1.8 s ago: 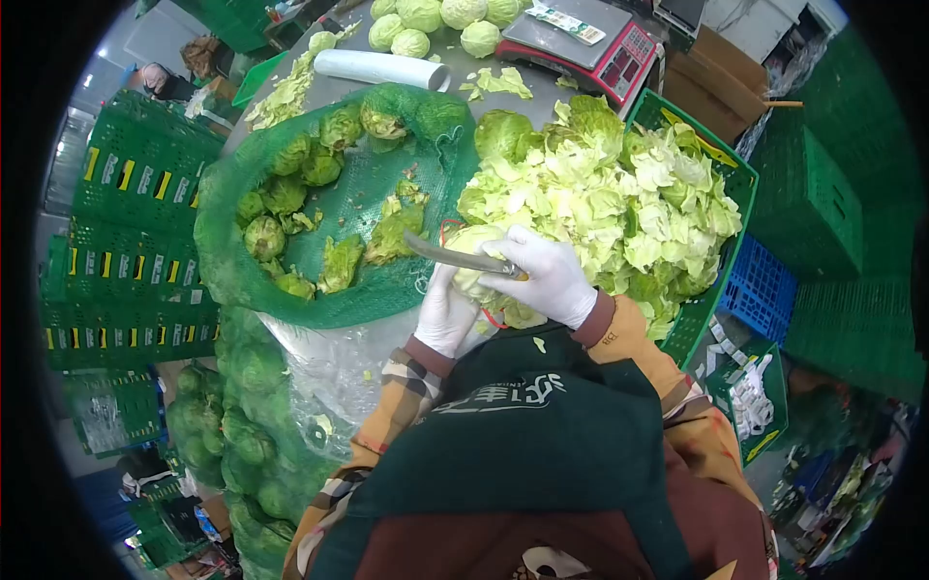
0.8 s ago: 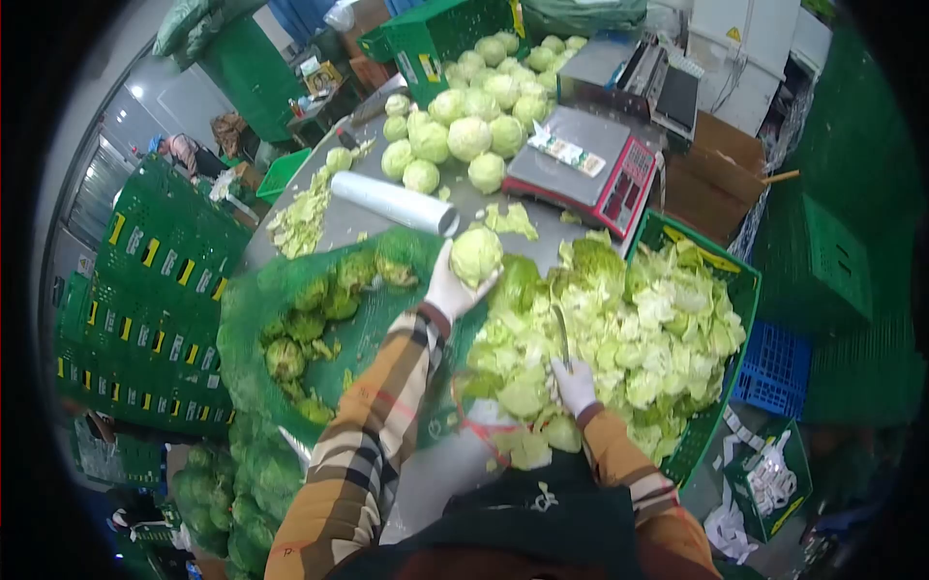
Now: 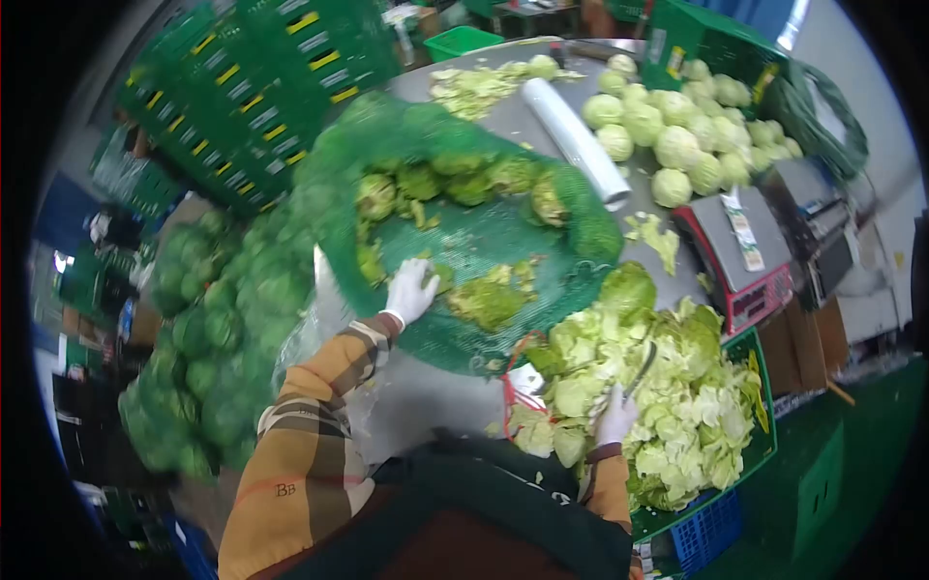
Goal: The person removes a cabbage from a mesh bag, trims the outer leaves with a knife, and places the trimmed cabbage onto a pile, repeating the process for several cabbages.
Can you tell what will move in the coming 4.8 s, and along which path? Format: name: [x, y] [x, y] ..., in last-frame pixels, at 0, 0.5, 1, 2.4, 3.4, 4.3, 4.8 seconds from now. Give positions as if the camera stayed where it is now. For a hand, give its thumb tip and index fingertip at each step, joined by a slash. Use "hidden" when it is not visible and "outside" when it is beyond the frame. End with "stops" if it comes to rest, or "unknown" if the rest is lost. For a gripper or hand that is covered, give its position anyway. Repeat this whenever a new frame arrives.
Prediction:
curved knife: [639, 374] [629, 380] [619, 386] [640, 393] [604, 376] [674, 386] [638, 393]
green cabbage: hidden [361, 265] [541, 329] [584, 392] [573, 397] [576, 396] [582, 390]
left hand: [434, 276]/[429, 271] [369, 293]/[343, 248] [552, 350]/[533, 296] [583, 394]/[573, 359] [574, 389]/[557, 361] [571, 422]/[576, 363] [589, 391]/[578, 359]

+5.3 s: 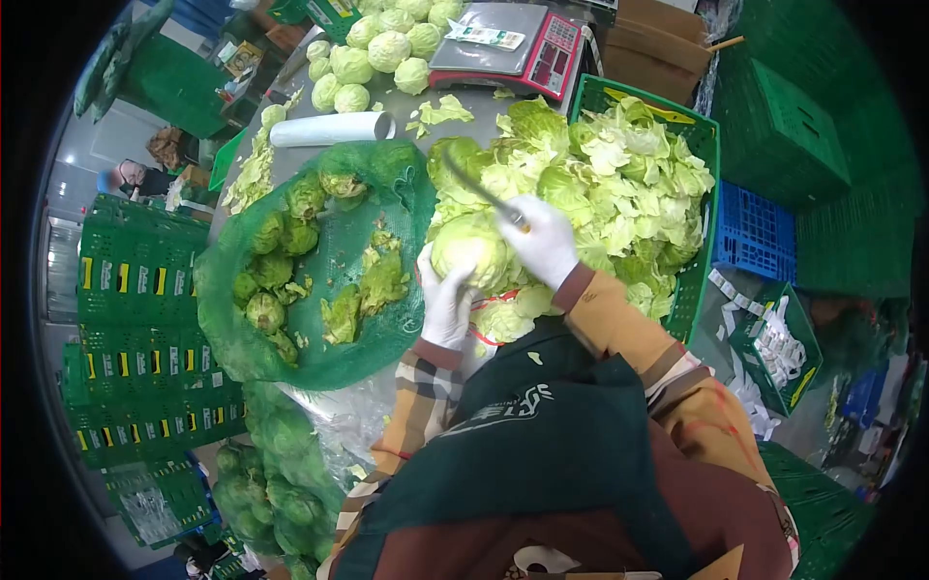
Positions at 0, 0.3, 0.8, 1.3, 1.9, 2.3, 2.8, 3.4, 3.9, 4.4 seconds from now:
curved knife: [485, 193] [482, 216] [448, 243] [466, 228] [466, 228] [501, 197] [511, 205] [460, 258] [480, 223] [543, 183]
green cabbage: [470, 251] [455, 234] [452, 247] [467, 257] [468, 274] [462, 281] [454, 277] [452, 254] [454, 267] [440, 269]
left hand: [465, 259]/[444, 237] [424, 245]/[465, 229] [423, 251]/[457, 232] [439, 256]/[468, 234] [451, 274]/[453, 245] [445, 295]/[449, 253] [409, 288]/[435, 258] [408, 256]/[456, 237] [413, 266]/[452, 241] [383, 281]/[439, 249]
right hand: [494, 221]/[501, 209] [488, 244]/[490, 206] [470, 266]/[479, 211] [486, 243]/[501, 184] [484, 264]/[489, 242] [502, 238]/[510, 212] [496, 237]/[494, 226] [474, 282]/[483, 216] [485, 263]/[480, 220] [537, 207]/[549, 180]

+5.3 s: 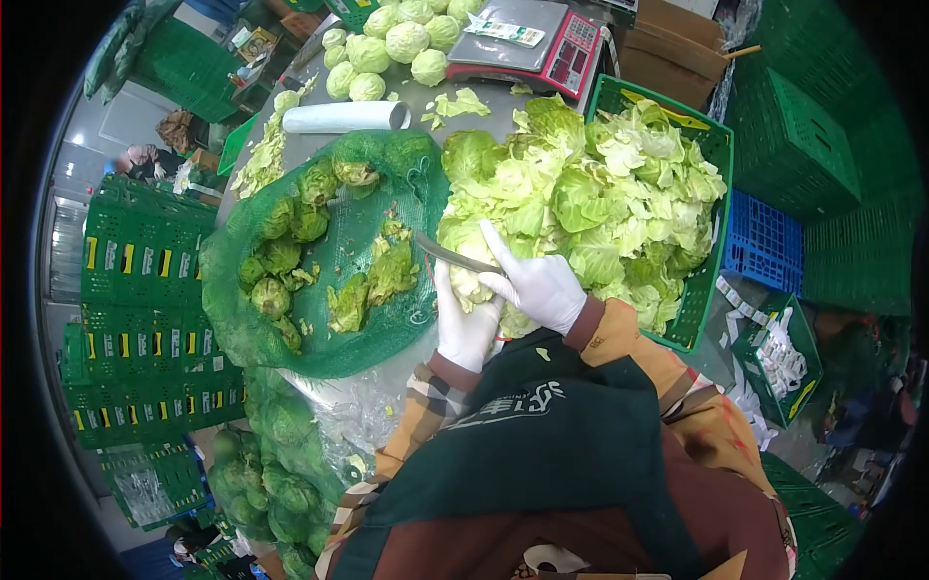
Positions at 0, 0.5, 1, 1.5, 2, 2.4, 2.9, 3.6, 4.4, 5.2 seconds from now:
curved knife: [459, 258] [607, 169] [572, 171] [561, 181] [537, 201] [576, 154] [501, 230] [532, 178] [530, 216] [527, 211]
green cabbage: [473, 264] [473, 267] [481, 295] [460, 288] [450, 269] [455, 285] [439, 293] [444, 199] hidden hidden
left hand: [436, 256]/[469, 239] [422, 263]/[467, 242] [438, 296]/[472, 255] [421, 285]/[450, 245] [404, 270]/[452, 248] [405, 279]/[457, 262] [387, 271]/[447, 248] [405, 186]/[443, 181] [344, 208]/[341, 212] [290, 291]/[253, 296]
right hand: [484, 280]/[486, 221] [602, 186]/[624, 164] [575, 203]/[586, 197] [558, 217]/[574, 205] [534, 232]/[536, 205] [564, 201]/[561, 188] [501, 270]/[496, 253] [528, 210]/[529, 214] [524, 222]/[523, 222] [525, 221]/[525, 221]

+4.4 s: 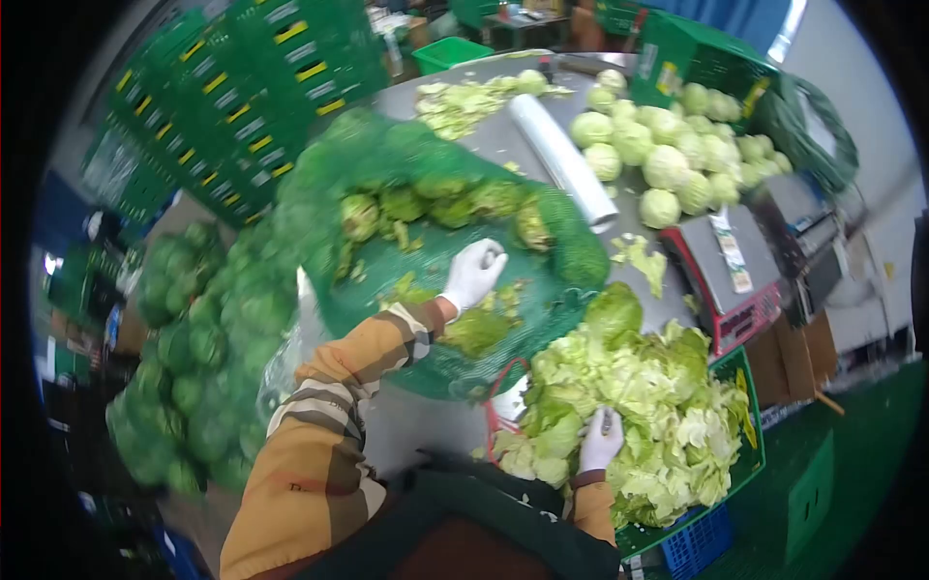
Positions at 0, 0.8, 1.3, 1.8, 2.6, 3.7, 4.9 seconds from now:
curved knife: [605, 410] [609, 406] [627, 392] [604, 422] [645, 396] [598, 411] [598, 395]
cabbage with browned leaves: [359, 216] [366, 216] [575, 408] [598, 410] [590, 423] [542, 399] [551, 415]
left hand: [504, 257]/[498, 254] [381, 236]/[349, 200] [564, 433]/[581, 361] [592, 436]/[600, 369] [577, 451]/[589, 385] [555, 414]/[526, 381] [539, 445]/[534, 375]
right hand: [599, 410]/[597, 408] [600, 411]/[599, 410] [604, 418]/[615, 414] [594, 453]/[603, 452] [629, 411]/[626, 417] [584, 436]/[625, 414] [590, 418]/[587, 401]

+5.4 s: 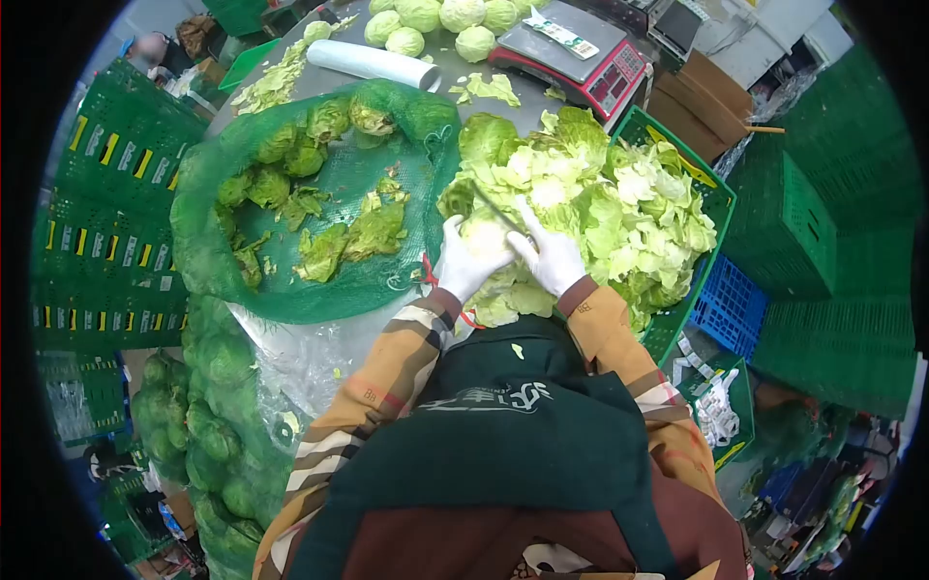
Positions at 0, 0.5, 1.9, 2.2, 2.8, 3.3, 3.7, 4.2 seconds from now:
curved knife: [501, 213] [510, 195] [548, 211] [518, 205] [516, 227] [562, 183] [548, 194] [501, 221]
cabbage with browned leaves: [483, 236] [503, 238] [498, 238] [497, 240] [516, 236] [523, 245] [505, 240] [481, 245]
left hand: [511, 249]/[462, 215] [522, 260]/[483, 212] [516, 256]/[476, 226] [523, 257]/[484, 222] [539, 261]/[499, 223] [532, 278]/[499, 216] [511, 264]/[482, 217] [476, 224]/[474, 229]
right hand: [513, 236]/[530, 190] [520, 217]/[524, 198] [538, 218]/[558, 187] [514, 228]/[532, 221] [534, 243]/[544, 202] [559, 197]/[560, 205] [532, 233]/[542, 214] [503, 252]/[520, 229]

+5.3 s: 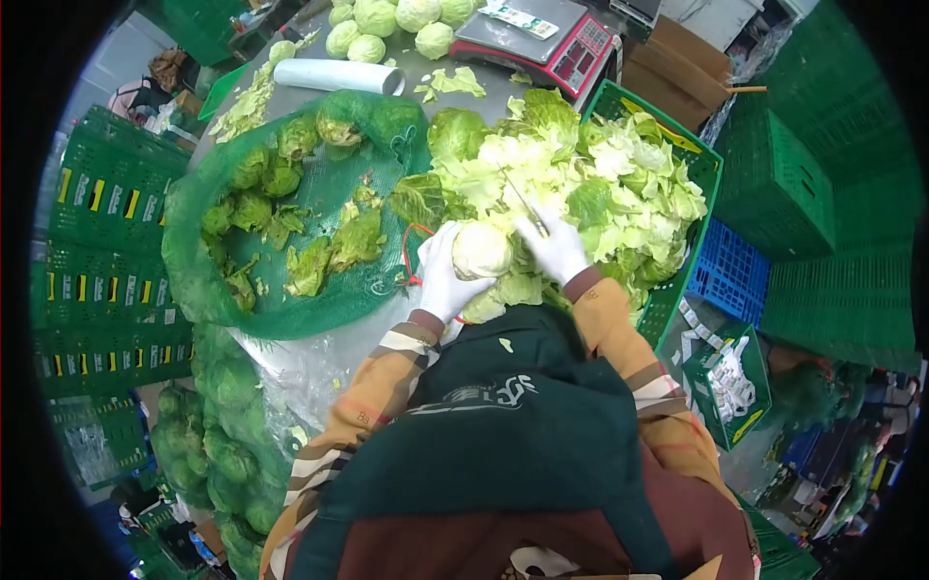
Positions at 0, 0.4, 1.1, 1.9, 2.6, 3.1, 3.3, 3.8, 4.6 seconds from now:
curved knife: [525, 204] [536, 188] [473, 172] [483, 179] [516, 198] [578, 184] [573, 181] [581, 181] [559, 206]
cabbage with browned leaves: [480, 251] [470, 256] [459, 250] [441, 227] [512, 211] [517, 228] [497, 226] [506, 238] [464, 233]
left hand: [490, 282]/[460, 225] [475, 288]/[445, 235] [471, 290]/[435, 222] [388, 224]/[429, 197] [530, 240]/[492, 185] [521, 260]/[490, 199] [513, 245]/[483, 198] [516, 268]/[486, 213] [467, 253]/[444, 213]
right hand: [520, 225]/[529, 214] [528, 215]/[544, 213] [462, 220]/[488, 171] [475, 236]/[482, 192] [530, 223]/[541, 195] [575, 178]/[575, 188] [563, 189]/[592, 166] [576, 193]/[575, 191] [541, 216]/[556, 187]

